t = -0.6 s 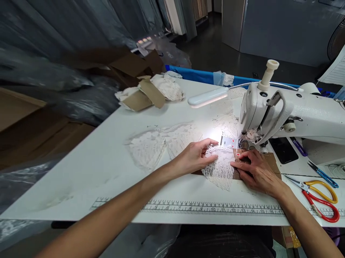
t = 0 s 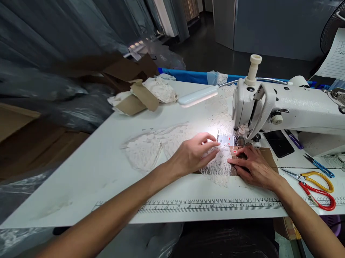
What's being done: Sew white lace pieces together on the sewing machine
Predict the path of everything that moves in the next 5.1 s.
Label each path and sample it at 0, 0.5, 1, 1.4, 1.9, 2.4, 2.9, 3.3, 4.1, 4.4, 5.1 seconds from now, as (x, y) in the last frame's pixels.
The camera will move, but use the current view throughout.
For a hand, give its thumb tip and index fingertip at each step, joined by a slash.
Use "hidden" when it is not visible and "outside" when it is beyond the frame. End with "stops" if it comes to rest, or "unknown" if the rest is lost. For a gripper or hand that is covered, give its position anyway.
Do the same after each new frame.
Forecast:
white lace piece: (220, 156) (225, 155) (226, 153) (226, 151) (226, 150) (227, 147) (226, 141) (225, 140) (224, 140) (225, 142) (226, 142)
left hand: (217, 149)/(219, 146) (229, 156)/(231, 150) (229, 153)/(233, 148) (228, 153)/(233, 148) (230, 153)/(230, 156) (230, 154)/(231, 149) (233, 148)/(232, 144) (218, 135)/(222, 127) (230, 152)/(228, 156) (229, 149)/(229, 152) (232, 158)/(231, 160)
right hand: (236, 166)/(227, 163) (237, 164)/(229, 158) (239, 161)/(230, 156) (239, 160)/(231, 156) (240, 160)/(232, 156) (239, 158)/(231, 150) (237, 156)/(231, 148) (244, 153)/(237, 146) (234, 163)/(235, 156) (238, 155)/(234, 152) (241, 164)/(230, 160)

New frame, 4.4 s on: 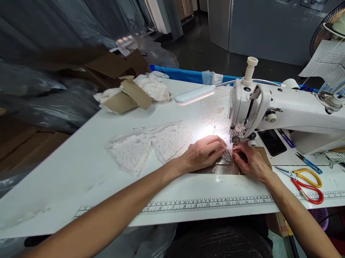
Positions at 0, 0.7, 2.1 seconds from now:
white lace piece: (221, 141) (222, 141) (217, 135)
left hand: (225, 148)/(225, 151) (228, 156)/(227, 159) (224, 160)/(226, 152)
right hand: (234, 154)/(230, 151) (236, 163)/(226, 159) (237, 157)/(228, 150)

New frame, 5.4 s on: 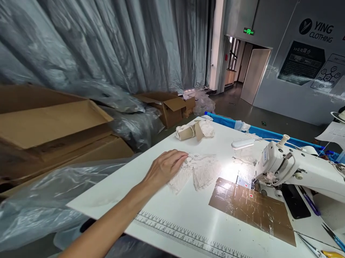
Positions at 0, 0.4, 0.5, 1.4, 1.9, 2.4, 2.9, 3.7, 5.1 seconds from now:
white lace piece: (191, 167) (202, 177) (219, 196) (251, 205) (253, 205) (245, 198) (242, 197) stops
left hand: (186, 156)/(188, 157) (205, 172)/(210, 169) (221, 190)/(228, 188) (241, 199)/(246, 189) (248, 209)/(248, 204) (248, 204)/(247, 184) (241, 198)/(243, 187) (241, 196)/(241, 186) (246, 202)/(248, 198)

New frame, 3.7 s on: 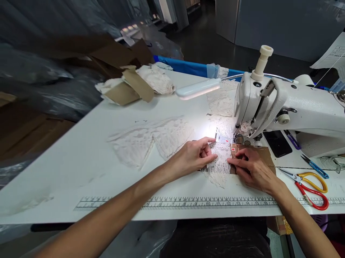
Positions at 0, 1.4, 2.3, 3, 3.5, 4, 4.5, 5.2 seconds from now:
white lace piece: (221, 154) (221, 153) (224, 146) (225, 144) (225, 141) stops
left hand: (217, 155)/(218, 144) (225, 158)/(228, 153) (225, 152)/(228, 147) (228, 157)/(230, 152) (228, 150)/(229, 143) (227, 145)/(230, 137) (229, 153)/(227, 156) (229, 148)/(228, 152)
right hand: (238, 165)/(227, 160) (237, 167)/(227, 162) (238, 160)/(228, 153) (238, 158)/(230, 150) (237, 155)/(231, 146) (245, 152)/(238, 145) (243, 153)/(238, 146) (239, 158)/(231, 152)

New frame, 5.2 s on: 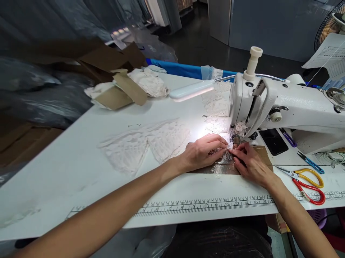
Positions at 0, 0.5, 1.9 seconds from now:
left hand: (225, 148)/(225, 152) (227, 155)/(225, 159) (223, 160)/(224, 152)

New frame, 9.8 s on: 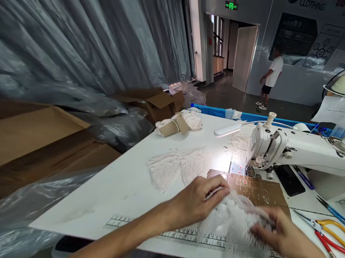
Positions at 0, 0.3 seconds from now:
white lace piece: (234, 219) (244, 191)
left hand: (226, 189)/(225, 197) (230, 162)/(236, 160)
right hand: (250, 219)/(247, 214) (255, 184)/(259, 187)

